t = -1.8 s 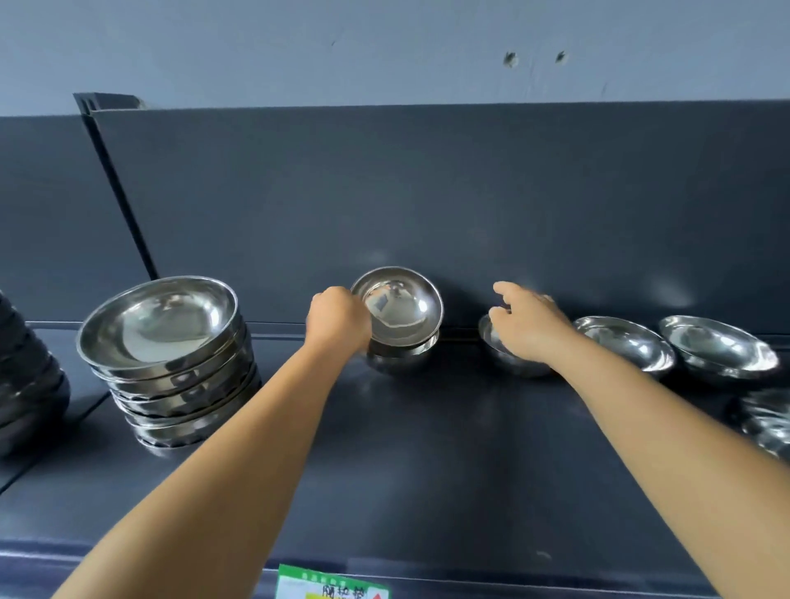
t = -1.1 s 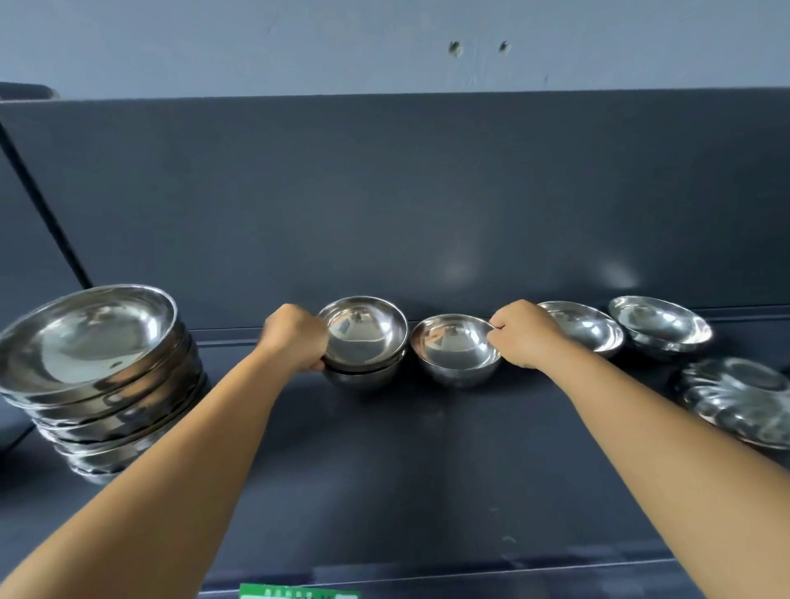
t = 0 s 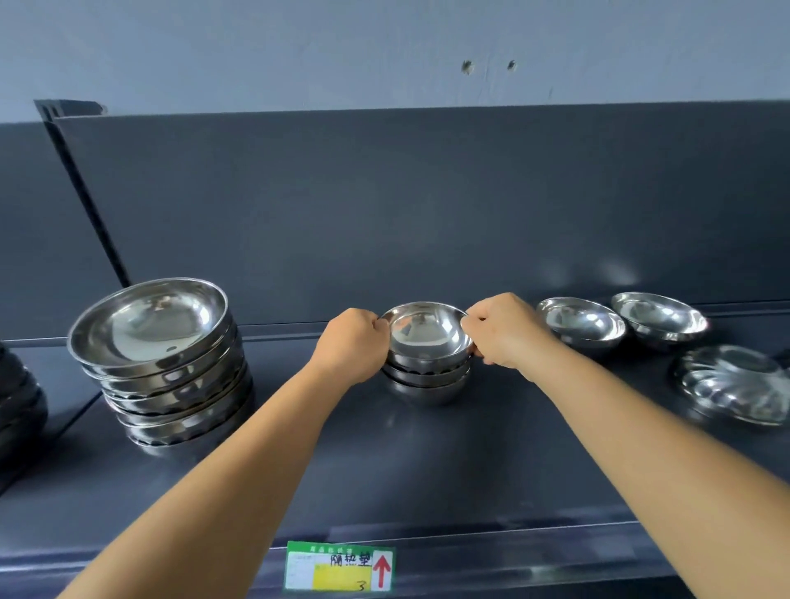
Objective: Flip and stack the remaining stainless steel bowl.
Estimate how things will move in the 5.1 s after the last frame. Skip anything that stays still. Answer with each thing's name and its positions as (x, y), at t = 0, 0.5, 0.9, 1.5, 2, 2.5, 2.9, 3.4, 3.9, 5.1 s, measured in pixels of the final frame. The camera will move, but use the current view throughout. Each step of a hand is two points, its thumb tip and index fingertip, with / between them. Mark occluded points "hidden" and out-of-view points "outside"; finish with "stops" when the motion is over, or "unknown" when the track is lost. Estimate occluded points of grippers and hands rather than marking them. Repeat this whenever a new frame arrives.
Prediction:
stack of stainless steel bowls: (427, 368) (422, 346) stops
stainless steel bowl: (580, 325) (580, 325) (580, 325) (608, 338) (601, 358) (607, 344) (576, 277) (432, 296) (424, 333) hidden
stainless steel bowl: (659, 320) (659, 320) (659, 320) (659, 320) (661, 320) (653, 307) (650, 225) (507, 228) (441, 279) (419, 303)
left hand: (375, 320)/(365, 343) (507, 309)/(486, 318) (600, 338)/(574, 311) (610, 347)/(587, 377) (579, 348)/(556, 349) (564, 347)/(570, 338) (531, 273)/(540, 270) (380, 292)/(395, 279) (374, 308)/(381, 299) (554, 354)/(525, 312)
right hand: (480, 324)/(476, 337) (544, 315)/(548, 315) (701, 340)/(690, 309) (719, 416)/(718, 332) (704, 319)/(707, 316) (697, 323)/(679, 318) (709, 248)/(680, 237) (567, 249)/(539, 242) (499, 290)/(470, 294) (579, 341)/(565, 309)

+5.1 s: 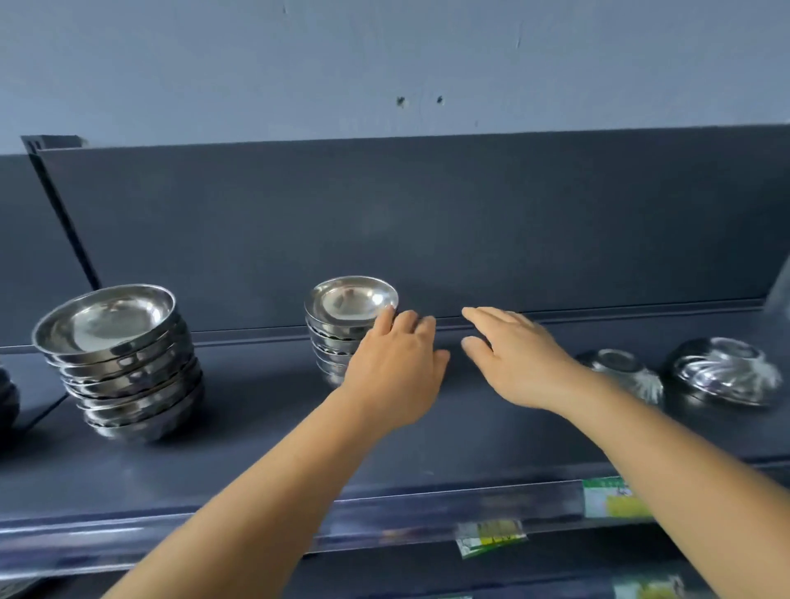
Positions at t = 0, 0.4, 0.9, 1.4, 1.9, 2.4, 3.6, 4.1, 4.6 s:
fluted stainless steel bowl: (623, 375) (623, 375) (647, 384) (674, 360) (700, 360) (674, 351) (779, 333) stops
fluted stainless steel bowl: (725, 372) (725, 372) (725, 372) (725, 372) (725, 372) (725, 372) (730, 372) (772, 341) (719, 367)
left hand: (444, 342)/(430, 309) (601, 395)/(574, 341) (642, 426)/(592, 347) (632, 399)/(614, 320) (617, 314)/(611, 348) (568, 352)/(583, 360) (718, 397)/(690, 334) (751, 328)/(739, 332) (680, 335)/(654, 314)
right hand: (467, 331)/(466, 306) (629, 377)/(616, 339) (657, 410)/(648, 344) (662, 384)/(660, 332) (690, 338)/(708, 368) (667, 354)/(685, 368) (757, 407)/(752, 335) outside (782, 357)/(775, 384)

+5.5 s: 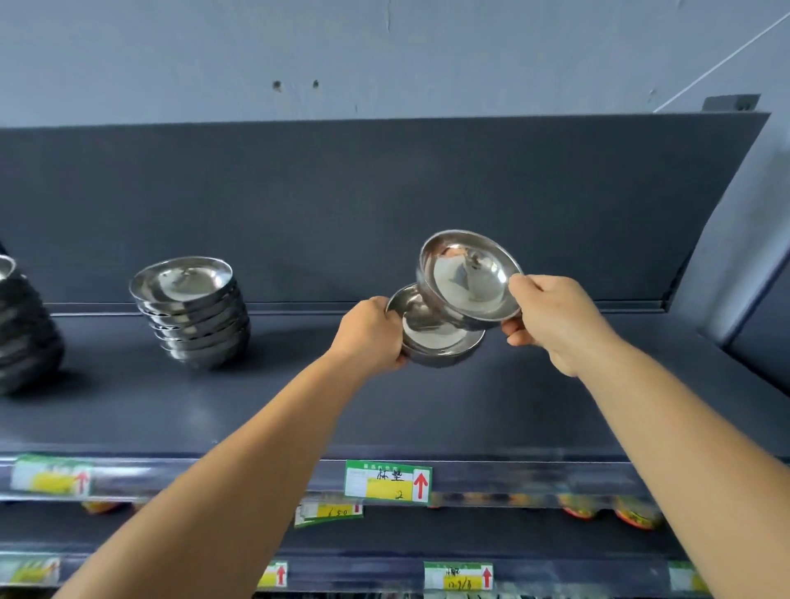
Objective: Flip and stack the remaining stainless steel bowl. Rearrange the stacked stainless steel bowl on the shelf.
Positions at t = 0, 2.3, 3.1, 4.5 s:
stack of stainless steel bowls: (194, 312) (201, 304) (164, 307) (164, 307)
fluted stainless steel bowl: (432, 331) (150, 292) hidden hidden
fluted stainless steel bowl: (469, 278) (113, 255) hidden hidden
left hand: (385, 316)/(405, 328) (97, 249)/(102, 272) outside outside
right hand: (519, 283)/(497, 301) (192, 236)/(205, 258) outside outside

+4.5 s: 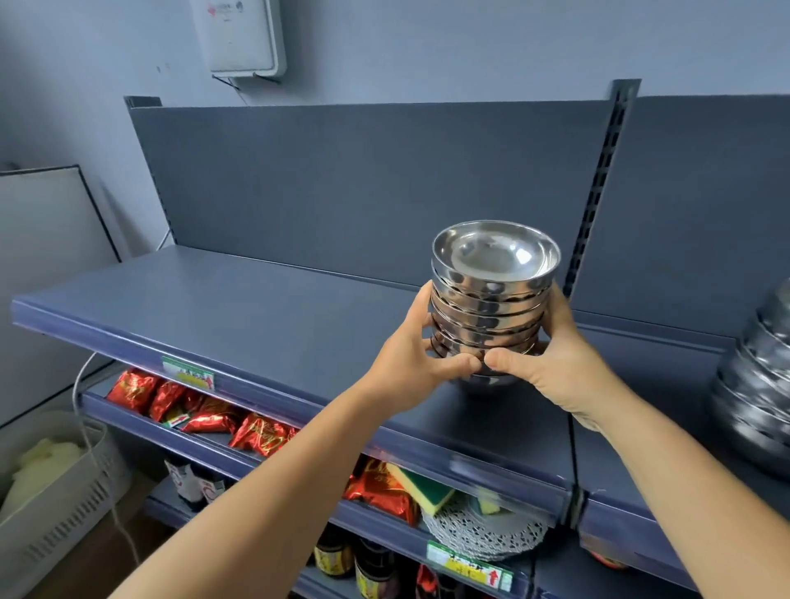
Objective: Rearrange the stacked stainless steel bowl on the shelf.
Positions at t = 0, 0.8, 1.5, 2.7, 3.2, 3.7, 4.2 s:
stack of stainless steel bowls: (490, 303) (176, 250) (134, 235) (168, 226) stops
left hand: (481, 361)/(447, 281) (162, 291)/(140, 233) (117, 258)/(115, 226) (131, 259)/(141, 245) (183, 307)/(210, 276) (364, 393)/(398, 336) (660, 464)/(673, 372)
right hand: (484, 358)/(521, 273) (161, 285)/(204, 221) (114, 258)/(153, 210) (139, 258)/(191, 224) (183, 309)/(240, 274) (366, 392)/(443, 349) (675, 469)/outside

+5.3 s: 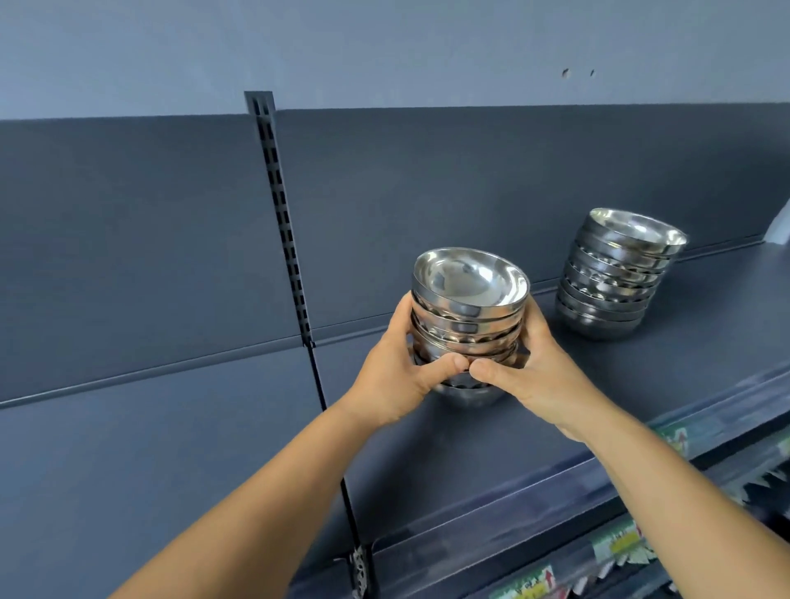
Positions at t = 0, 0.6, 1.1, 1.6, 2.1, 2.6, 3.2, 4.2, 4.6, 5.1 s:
stack of stainless steel bowls: (469, 324) (247, 345) outside outside outside outside outside stops
left hand: (468, 358)/(444, 297) (246, 392)/(213, 325) outside outside outside outside outside outside/(497, 503) (614, 449)/(592, 388) (612, 332)/(570, 267)
right hand: (465, 370)/(494, 285) (254, 397)/(278, 284) outside outside outside outside outside outside/(587, 504) (675, 460)/(701, 387) (633, 331)/(678, 280)

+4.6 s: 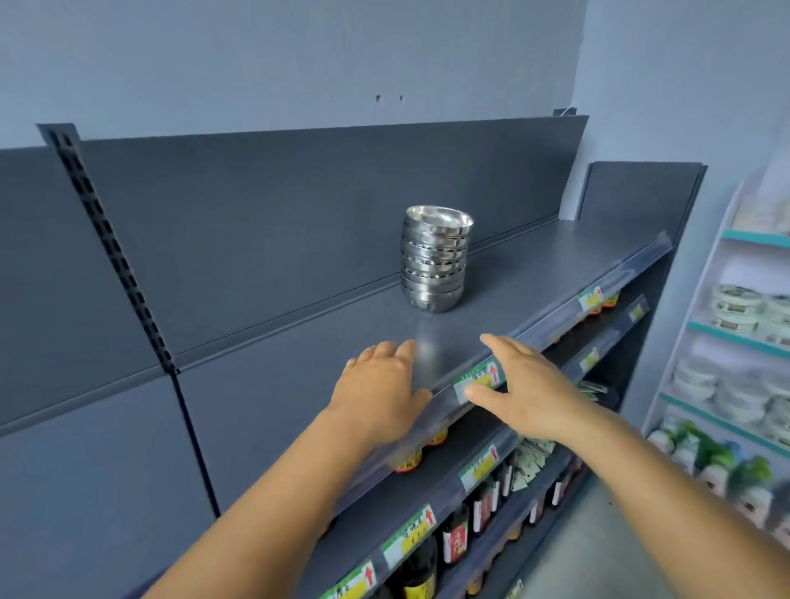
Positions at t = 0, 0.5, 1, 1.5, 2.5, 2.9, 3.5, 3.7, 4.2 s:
stack of stainless steel bowls: (434, 258) (434, 258) (435, 248) (398, 256) outside outside outside outside outside
left hand: (426, 386)/(412, 345) (434, 302)/(400, 257) (434, 289)/(414, 250) (408, 293)/(374, 258) outside outside outside outside outside
right hand: (463, 380)/(480, 326) (447, 298)/(475, 254) (440, 294)/(445, 245) (410, 299)/(401, 243) outside outside outside outside outside

